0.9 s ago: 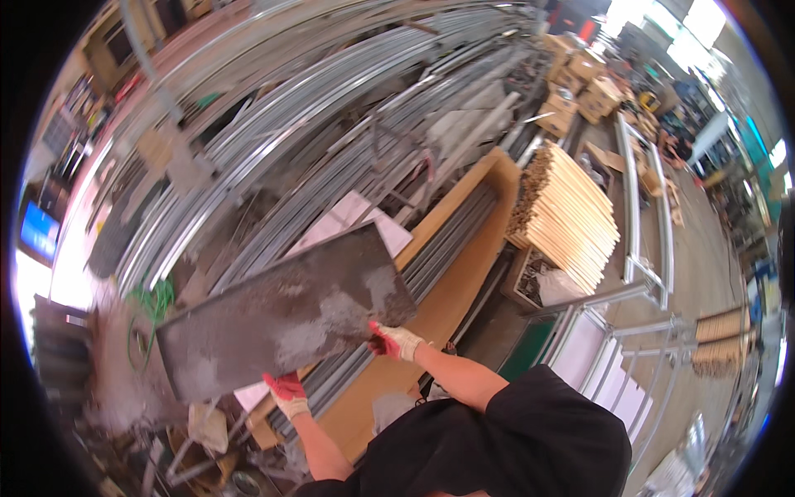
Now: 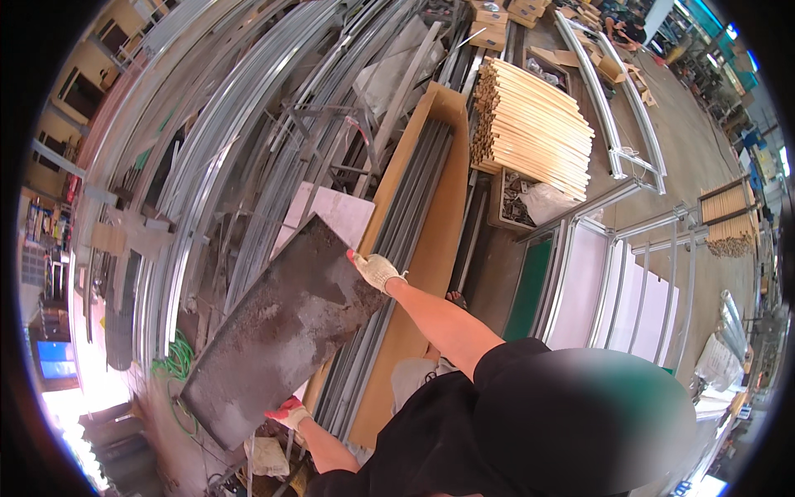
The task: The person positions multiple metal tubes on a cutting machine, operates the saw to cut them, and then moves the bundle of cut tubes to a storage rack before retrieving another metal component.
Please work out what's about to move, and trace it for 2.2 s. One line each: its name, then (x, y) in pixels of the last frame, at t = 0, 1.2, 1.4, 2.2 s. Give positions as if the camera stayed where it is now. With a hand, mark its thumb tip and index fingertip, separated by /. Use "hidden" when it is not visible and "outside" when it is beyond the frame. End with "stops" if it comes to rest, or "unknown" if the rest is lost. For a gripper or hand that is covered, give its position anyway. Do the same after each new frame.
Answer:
dark rectangular metal tray: (283, 331) (371, 323) (341, 303) (316, 285)
left hand: (261, 410)/(266, 399) (373, 390)/(378, 377) (342, 372)/(348, 363) (381, 376)/(383, 384)
right hand: (351, 254)/(363, 269) (421, 222)/(431, 228) (376, 210)/(391, 215) (533, 319)/(541, 328)

